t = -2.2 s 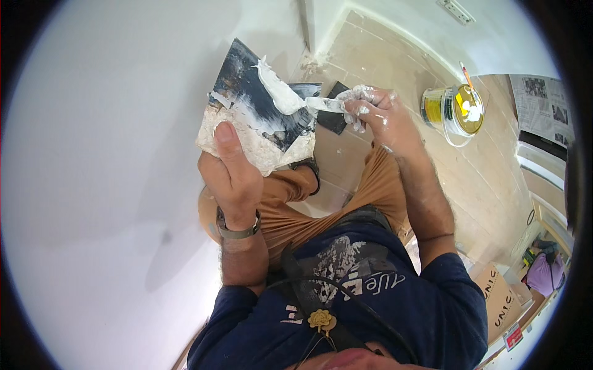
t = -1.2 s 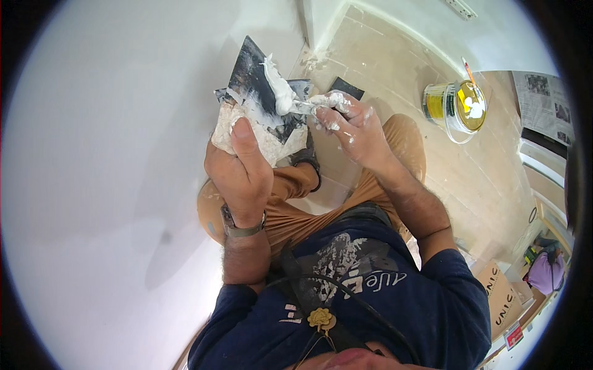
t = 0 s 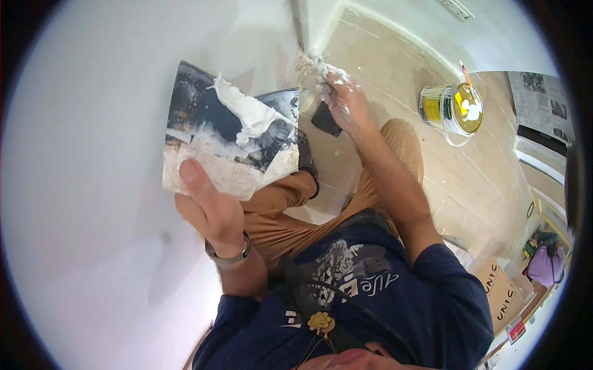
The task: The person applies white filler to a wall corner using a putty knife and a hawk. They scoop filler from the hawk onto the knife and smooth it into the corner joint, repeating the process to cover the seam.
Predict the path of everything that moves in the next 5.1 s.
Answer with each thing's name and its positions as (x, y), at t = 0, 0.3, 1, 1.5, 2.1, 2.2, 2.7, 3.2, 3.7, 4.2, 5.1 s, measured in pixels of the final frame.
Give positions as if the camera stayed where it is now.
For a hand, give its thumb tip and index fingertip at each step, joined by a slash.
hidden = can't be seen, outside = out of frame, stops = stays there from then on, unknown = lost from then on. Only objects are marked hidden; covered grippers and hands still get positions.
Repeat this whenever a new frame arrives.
pair of wide metal filler blades (hawk): (230, 137) (239, 150) (258, 192) (260, 196) (263, 198) (263, 202) (266, 199) (265, 192) (266, 192) (270, 191) (256, 176)
small narrow putty knife: (320, 68) (307, 64) (316, 53) (307, 48) (300, 55) (296, 56) (299, 62) (303, 51) (295, 36) (306, 64) (297, 31)
left hand: (185, 164)/(203, 147) (206, 193)/(186, 178) (207, 227)/(184, 216) (210, 231)/(184, 213) (208, 237)/(181, 215) (202, 242)/(177, 219) (208, 234)/(181, 210) (215, 228)/(189, 200) (222, 234)/(195, 202) (222, 228)/(198, 202) (220, 218)/(202, 200)
right hand: (329, 77)/(325, 74) (308, 69)/(307, 69) (301, 65)/(304, 62) (301, 52)/(300, 53) (298, 66)/(299, 64) (296, 64)/(297, 62) (297, 68)/(296, 68) (301, 50)/(302, 50) (298, 33)/(297, 33) (297, 70)/(297, 70) (299, 30)/(296, 29)

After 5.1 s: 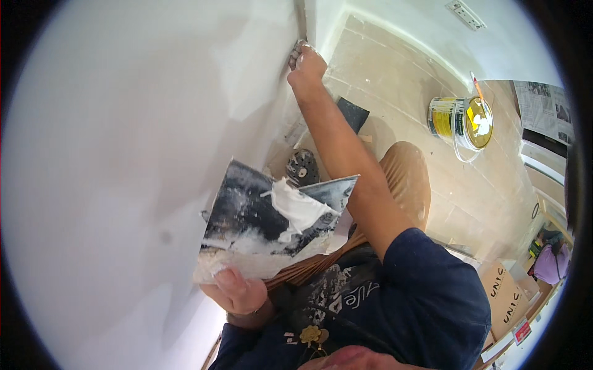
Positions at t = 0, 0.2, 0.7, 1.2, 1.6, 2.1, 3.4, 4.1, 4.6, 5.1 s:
pair of wide metal filler blades (hawk): (267, 222) (262, 209) (349, 223) (366, 227) (348, 210) (336, 198) (293, 252) (295, 247) (294, 243) (303, 238)
small narrow putty knife: (300, 45) (296, 34) (421, 150) hidden hidden hidden (307, 66) (305, 60) (301, 53) (300, 31)
left hand: (232, 269)/(211, 250) (243, 247)/(222, 230) (296, 198)/(338, 192) (329, 219)/(357, 199) (327, 218)/(338, 197) (316, 214)/(322, 197) (241, 285)/(226, 231) (248, 277)/(223, 236) (250, 277)/(230, 237) (254, 272)/(241, 235)
right hand: (302, 43)/(299, 42) (298, 43)/(296, 41) (430, 154)/(423, 140) (381, 173)/(378, 168) (351, 164)/(347, 161) (342, 158)/(338, 157) (299, 77)/(297, 77) (294, 81)/(297, 73) (291, 76)/(293, 70) (278, 60)/(278, 53)

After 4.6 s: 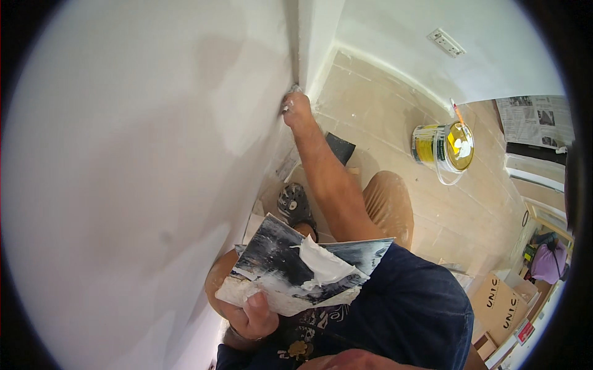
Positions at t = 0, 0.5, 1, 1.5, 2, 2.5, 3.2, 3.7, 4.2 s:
pair of wide metal filler blades (hawk): (292, 266) (300, 262) (309, 272) (323, 286) (326, 280) (329, 278) (274, 247) (317, 213) (349, 226)
small narrow putty knife: (294, 90) (294, 71) (295, 89) (296, 104) (296, 116) (301, 112) (302, 116) hidden hidden
left hand: (253, 297)/(234, 263) (257, 292)/(245, 260) (280, 290)/(283, 278) (293, 308)/(291, 286) (298, 304)/(303, 286) (302, 302)/(307, 285) (233, 278)/(214, 256) (281, 225)/(290, 211) (332, 232)/(338, 220)
right hand: (284, 111)/(286, 106) (273, 98)/(274, 92) (303, 80)/(303, 43) (306, 95)/(302, 71) (294, 118)/(290, 119) (299, 120)/(299, 120) (312, 117)/(301, 118) (344, 192)/(323, 183) (358, 193)/(351, 181)

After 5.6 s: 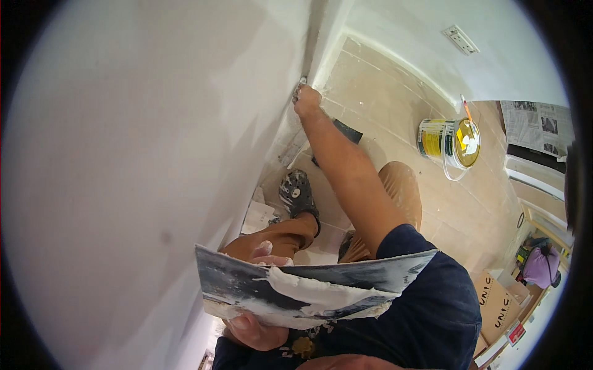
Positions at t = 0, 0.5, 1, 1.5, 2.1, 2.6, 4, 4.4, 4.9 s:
pair of wide metal filler blades (hawk): (301, 290) (291, 289) (283, 280) (305, 287) (308, 271) (310, 267) (315, 285) (319, 283) (317, 267)
small narrow putty knife: (302, 82) (315, 74) (323, 47) (324, 75) (329, 41) (326, 45) (309, 89) (311, 84) (316, 68)
left hand: (257, 303)/(241, 265) (237, 300)/(231, 253) (216, 303)/(219, 258) (288, 295)/(244, 314) (233, 303)/(237, 249) (242, 300)/(236, 244) (258, 316)/(248, 250) (263, 308)/(251, 240) (265, 301)/(254, 244)
right hand: (300, 90)/(300, 91) (314, 71)/(313, 73) (323, 44)/(319, 47) (328, 69)/(324, 68) (337, 36)/(327, 47) (331, 43)/(325, 47) (302, 99)/(304, 99) (305, 86)/(303, 88) (316, 66)/(316, 67)

